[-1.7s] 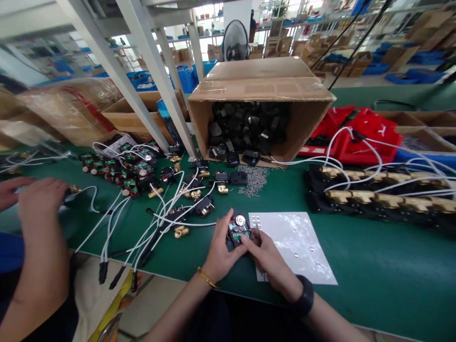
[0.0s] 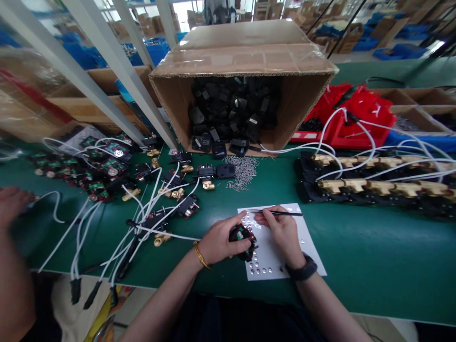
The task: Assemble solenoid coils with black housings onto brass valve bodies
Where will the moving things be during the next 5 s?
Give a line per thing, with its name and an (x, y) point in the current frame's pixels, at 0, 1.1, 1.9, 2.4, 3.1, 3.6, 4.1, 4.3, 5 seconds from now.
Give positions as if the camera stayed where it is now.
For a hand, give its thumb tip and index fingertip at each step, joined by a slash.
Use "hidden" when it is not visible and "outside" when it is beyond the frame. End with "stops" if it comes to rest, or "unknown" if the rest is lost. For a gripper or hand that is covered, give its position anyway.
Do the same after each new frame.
black solenoid unit with brass valve and white cable: (242, 241) (226, 220) (228, 221) (227, 220) (224, 216) (224, 215) (225, 216) (229, 217) (243, 230)
black plastic housing cover: (226, 171) (226, 171) (226, 171) (226, 171) (226, 171) (225, 171) (268, 225) (269, 224) (249, 227)
black tweezers: (278, 213) (263, 225) (261, 222) (259, 220) (281, 246) hidden hidden hidden hidden
left hand: (251, 244)/(249, 217) (235, 240)/(221, 209) (236, 239)/(221, 208) (236, 238)/(221, 209) (228, 230)/(225, 217) (228, 232)/(202, 201) (228, 231)/(212, 202) (232, 230)/(218, 203) (254, 248)/(241, 215)
right hand: (264, 209)/(263, 211) (251, 224)/(252, 225) (246, 223)/(249, 222) (245, 221)/(247, 220) (259, 218)/(251, 217) (224, 177)/(227, 167) (280, 226)/(264, 213) (265, 229)/(271, 203) (249, 231)/(242, 214)

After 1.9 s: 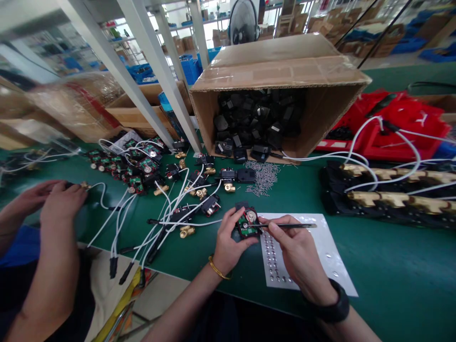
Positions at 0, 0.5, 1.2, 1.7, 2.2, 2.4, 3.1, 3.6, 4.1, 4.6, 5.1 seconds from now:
black solenoid unit with brass valve and white cable: (248, 222) (248, 222) (244, 217) (244, 217) (246, 217) (249, 219) (264, 234) (249, 221) (253, 224) (258, 222) (260, 222)
black plastic housing cover: (247, 176) (247, 176) (247, 176) (245, 175) (288, 232) (290, 231) (270, 230) (259, 219) (259, 223) (256, 231) (260, 231)
black tweezers: (285, 225) (283, 223) (307, 247) hidden hidden hidden hidden (277, 226) (279, 227) (273, 224) (278, 187)
left hand: (257, 240)/(243, 209) (257, 239)/(243, 209) (249, 231)/(247, 217) (250, 232)/(225, 200) (250, 231)/(235, 203) (253, 231)/(241, 204) (276, 252)/(262, 217) (265, 239)/(249, 205) (250, 209)/(254, 206) (235, 221)/(238, 210) (239, 189)/(237, 185)
right hand: (270, 223)/(271, 224) (269, 222)/(270, 222) (284, 219)/(275, 217) (246, 181)/(249, 171) (303, 233)/(287, 219) (287, 234)/(294, 210) (272, 232)/(265, 216) (262, 228)/(259, 216) (260, 232)/(258, 220) (285, 233)/(265, 225) (273, 195)/(274, 196)

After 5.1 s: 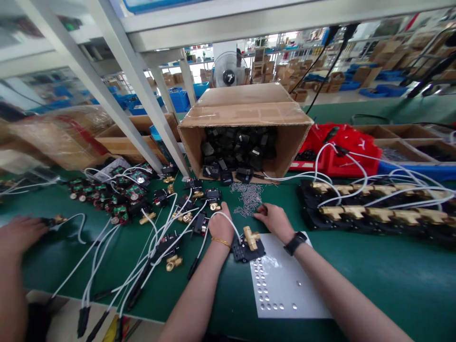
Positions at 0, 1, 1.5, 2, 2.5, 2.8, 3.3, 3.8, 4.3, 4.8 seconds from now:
black tweezers: (262, 207) (264, 221) (269, 239) (273, 221) (280, 220) (276, 214) (278, 208) (281, 208) (289, 246) (280, 260)
left hand: (227, 212)/(225, 208) (236, 236)/(236, 235) (231, 241)/(241, 242) (234, 219)/(237, 212) (230, 224)/(231, 224) (224, 256)/(223, 254) (226, 259)/(224, 265) (225, 260)/(223, 258) (241, 266)/(244, 268) (244, 262)/(243, 267)
right hand: (259, 216)/(260, 216) (259, 230)/(256, 230) (263, 238)/(253, 239) (274, 227)/(273, 228) (283, 227)/(283, 229) (277, 222)/(277, 220) (277, 217)/(280, 213) (283, 219)/(282, 219) (274, 245)/(272, 242) (269, 257)/(266, 258)

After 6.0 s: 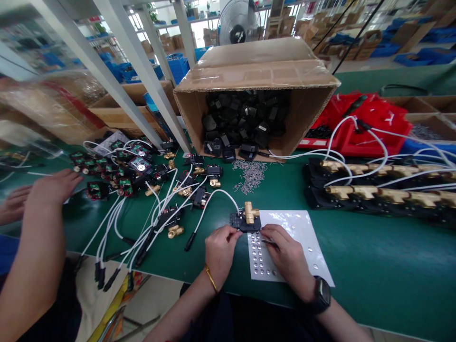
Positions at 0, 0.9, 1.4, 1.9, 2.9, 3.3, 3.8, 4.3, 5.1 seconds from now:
black solenoid unit with brass valve and white cable: (246, 219) (246, 219) (247, 219) (246, 219) (248, 219) (247, 220) (247, 219) (247, 219) (256, 214)
black plastic housing cover: (247, 228) (247, 227) (247, 227) (246, 227) (249, 228) (247, 229) (247, 227) (247, 227) (254, 223)
black tweezers: (269, 241) (267, 231) (267, 231) (267, 232) hidden hidden hidden hidden hidden
left hand: (240, 233)/(241, 236) (242, 232)/(239, 236) (243, 232)/(238, 237) (240, 231)/(240, 233) (221, 222)/(224, 225) (229, 232)/(229, 233) (239, 232)/(241, 234) (243, 229)/(240, 235) (222, 225)/(226, 222)
right hand: (269, 239)/(260, 235) (262, 231)/(259, 214) (262, 230)/(259, 215) (262, 232)/(258, 215) (253, 231)/(251, 209) (252, 231)/(251, 209) (253, 231)/(252, 209) (252, 231)/(252, 209) (255, 224)/(260, 205)

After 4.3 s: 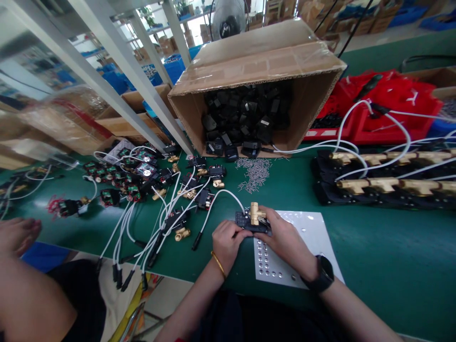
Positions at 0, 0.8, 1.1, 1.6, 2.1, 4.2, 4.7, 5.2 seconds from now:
black solenoid unit with brass valve and white cable: (252, 219) (261, 214) (280, 211) (264, 219) (265, 221) hidden hidden hidden
black solenoid unit with brass valve and white cable: (177, 221) (177, 221) (177, 221) (177, 221) (177, 221) hidden (178, 221) (201, 242)
black plastic housing cover: (253, 228) (259, 223) (278, 221) (263, 228) (264, 230) hidden hidden hidden
left hand: (249, 230)/(246, 236) (227, 227)/(231, 223) (241, 219)/(245, 214) (239, 220)/(240, 218) (251, 231)/(254, 231) (177, 222)/(176, 225) (185, 219)/(166, 215) (208, 248)/(187, 230)
right hand: (258, 231)/(256, 209) (260, 225)/(265, 205) (274, 223)/(281, 205) (268, 231)/(271, 210) (267, 234)/(270, 211) unknown

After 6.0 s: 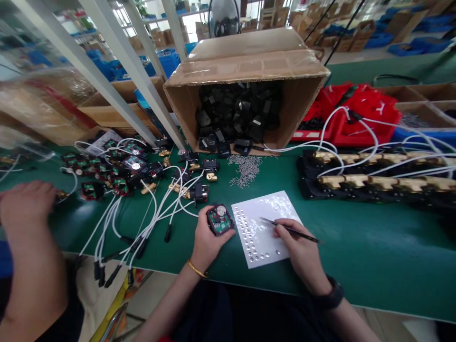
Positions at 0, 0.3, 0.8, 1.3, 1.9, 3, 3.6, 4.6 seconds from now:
black solenoid unit with brass valve and white cable: (219, 219) (227, 235) (234, 233) (229, 230) (221, 220) stops
black tweezers: (291, 230) (278, 217) (268, 207) (268, 208) (252, 215) (252, 214) (249, 266) (284, 176)
left hand: (229, 231)/(214, 208) (232, 238)/(232, 228) (242, 244)/(241, 210) (237, 246)/(235, 217) (233, 236)/(212, 205) (234, 235)/(216, 208) (232, 231)/(216, 206) (225, 228)/(212, 206)
right hand: (281, 227)/(277, 223) (263, 216)/(264, 215) (253, 204)/(254, 207) (252, 206)/(255, 208) (242, 216)/(246, 218) (238, 217)/(241, 216) (236, 243)/(223, 238) (266, 166)/(270, 173)

